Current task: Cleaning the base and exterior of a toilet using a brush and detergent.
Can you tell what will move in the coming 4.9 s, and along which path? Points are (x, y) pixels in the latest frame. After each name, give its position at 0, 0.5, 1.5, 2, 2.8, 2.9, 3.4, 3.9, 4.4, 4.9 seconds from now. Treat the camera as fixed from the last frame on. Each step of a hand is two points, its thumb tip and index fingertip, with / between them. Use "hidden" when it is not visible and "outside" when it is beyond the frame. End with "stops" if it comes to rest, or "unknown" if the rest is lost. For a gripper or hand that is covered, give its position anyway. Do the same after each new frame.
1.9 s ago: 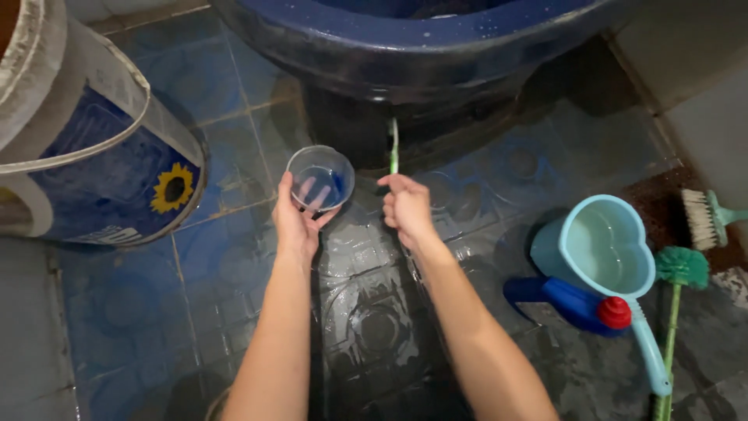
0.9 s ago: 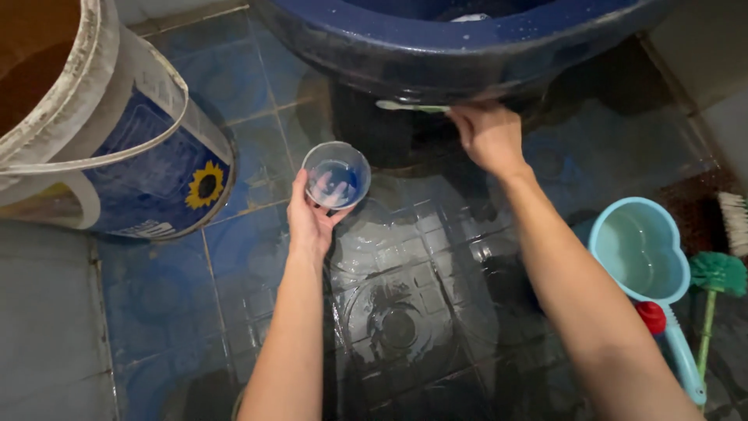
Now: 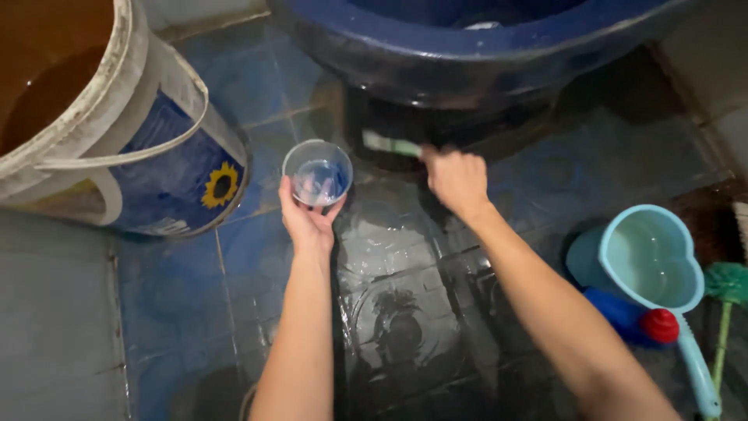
clear plastic cup: (318, 173) (303, 175) (276, 181) (347, 167) (508, 155) (505, 160) (506, 150) (477, 154) (473, 153) (478, 150)
green and white toothbrush: (406, 147) (376, 116) (358, 105) (399, 187) (526, 191) (518, 193) (544, 137) (559, 112) (621, 73) (570, 105)
left hand: (286, 179)/(299, 173) (270, 181)/(282, 173) (241, 191)/(257, 183) (312, 164)/(320, 159) (498, 140)/(491, 139) (489, 146)/(484, 145) (488, 144)/(486, 146) (464, 134)/(454, 139) (455, 133)/(457, 139) (463, 127)/(465, 133)
right hand: (430, 160)/(426, 154) (390, 153)/(390, 139) (350, 141)/(354, 143) (414, 208)/(407, 207) (549, 200)/(543, 195) (542, 204)/(533, 200) (544, 154)/(527, 169) (539, 121)/(533, 109) (596, 91)/(584, 84) (547, 111)/(546, 102)

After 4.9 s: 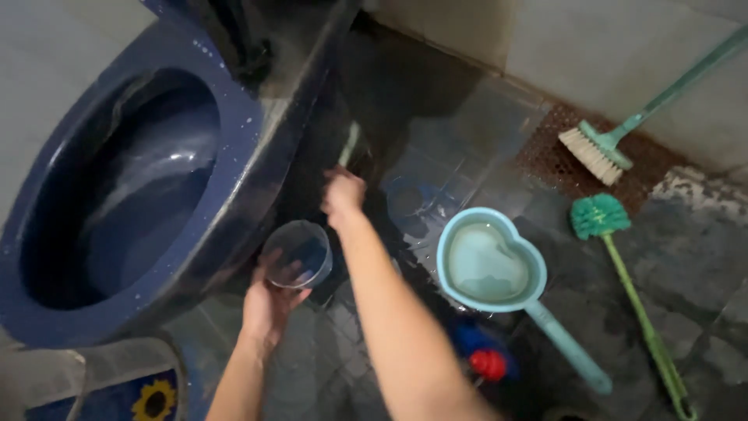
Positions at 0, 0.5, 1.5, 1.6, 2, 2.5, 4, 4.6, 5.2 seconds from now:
clear plastic cup: (298, 255) (296, 250) (295, 256) (295, 259) (294, 270) (288, 282) (291, 296) (285, 308) (279, 313)
green and white toothbrush: (346, 154) (358, 151) (343, 145) (356, 173) (350, 168) (326, 185) (322, 168) (302, 140) (329, 161)
left hand: (261, 260)/(281, 249) (257, 259)/(279, 246) (261, 261)/(281, 244) (257, 261)/(280, 245) (259, 269)/(281, 257) (253, 279)/(278, 264) (260, 286)/(284, 269) (254, 299)/(283, 285) (246, 306)/(276, 293)
right hand: (334, 173)/(326, 169) (352, 162)/(338, 170) (340, 165)/(330, 172) (346, 187)/(339, 187) (341, 175)/(331, 187) (325, 203)/(322, 205) (319, 183)/(317, 181) (317, 159)/(313, 155) (334, 190)/(328, 194)

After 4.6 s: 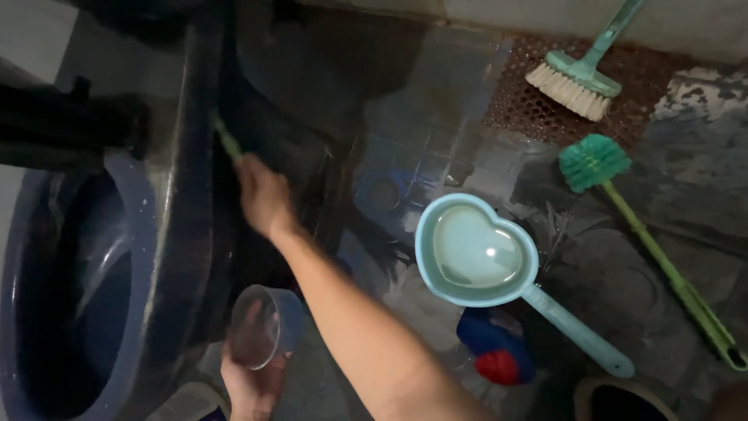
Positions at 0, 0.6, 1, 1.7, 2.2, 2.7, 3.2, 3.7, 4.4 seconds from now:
clear plastic cup: (265, 326) (264, 330) (266, 327) (287, 333) (283, 328) (285, 335) (279, 342) (247, 354) (241, 375)
green and white toothbrush: (231, 146) (286, 151) (305, 164) (332, 170) (344, 190) (298, 194) (268, 223) (256, 323) (215, 389)
left hand: (228, 327)/(259, 302) (225, 333)/(257, 310) (224, 334)/(255, 308) (246, 340)/(276, 315) (243, 337)/(273, 312) (245, 343)/(273, 320) (242, 351)/(267, 329) (202, 368)/(219, 342) (193, 384)/(219, 355)
right hand: (253, 163)/(251, 158) (299, 182)/(296, 187) (301, 183)/(294, 188) (324, 186)/(330, 186) (337, 200)/(343, 208) (290, 203)/(290, 219) (267, 243)/(268, 262) (270, 329)/(293, 324) (215, 389)/(216, 369)

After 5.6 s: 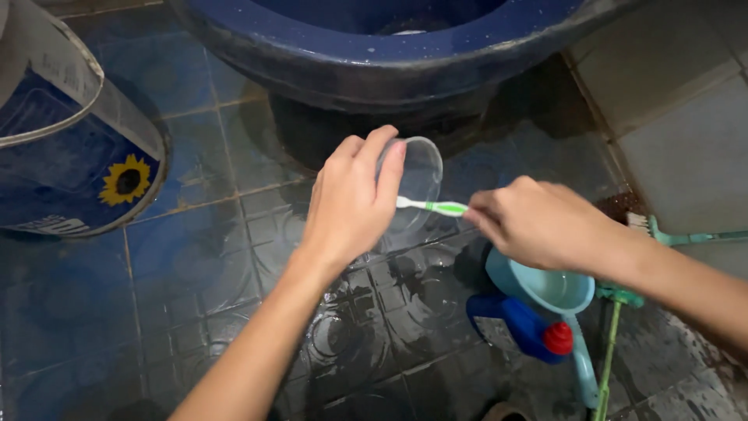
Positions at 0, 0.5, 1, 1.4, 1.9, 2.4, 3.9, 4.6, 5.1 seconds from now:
clear plastic cup: (407, 187) (451, 166) (506, 167) (559, 184) (556, 163) (546, 144) (517, 162) (544, 141) (605, 67)
green and white toothbrush: (444, 208) (548, 116) (624, 59) (604, 58) (599, 57) (618, 63) (569, 144) (600, 156) outside
left hand: (398, 150)/(393, 134) (410, 137)/(422, 141) (500, 125)/(496, 142) (546, 141)/(538, 158) (540, 121)/(544, 147) (513, 99)/(520, 121) (494, 122)/(493, 119) (518, 97)/(506, 95) (577, 7)/(557, 32)
right hand: (471, 214)/(477, 212) (565, 144)/(564, 158) (626, 93)/(620, 121) (608, 87)/(602, 113) (616, 84)/(602, 107) (640, 84)/(629, 97) (589, 166)/(592, 166) (632, 158)/(628, 151) outside

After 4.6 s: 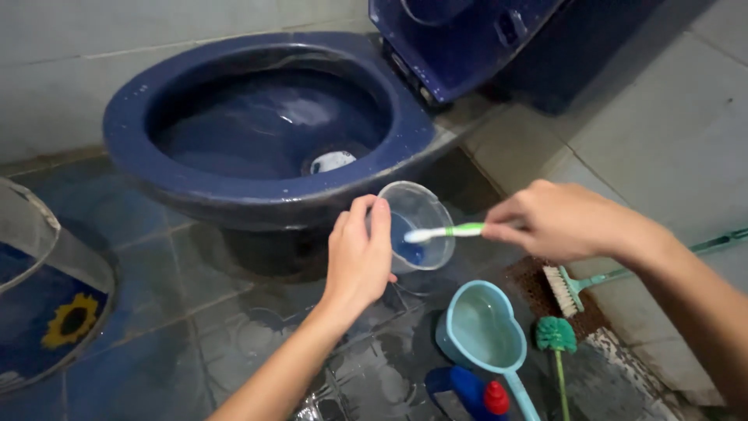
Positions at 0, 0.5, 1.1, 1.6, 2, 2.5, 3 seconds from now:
clear plastic cup: (415, 227) (431, 176) (489, 151) (568, 118) (656, 59) (679, 55) (641, 62)
green and white toothbrush: (464, 229) (531, 119) outside outside outside outside outside
left hand: (384, 200)/(384, 197) (393, 148)/(402, 155) (473, 112)/(458, 128) (564, 66)/(538, 95) outside/(617, 46) outside/(637, 36) outside/(605, 48)
right hand: (481, 229)/(484, 222) (544, 147)/(550, 137) outside outside outside outside outside

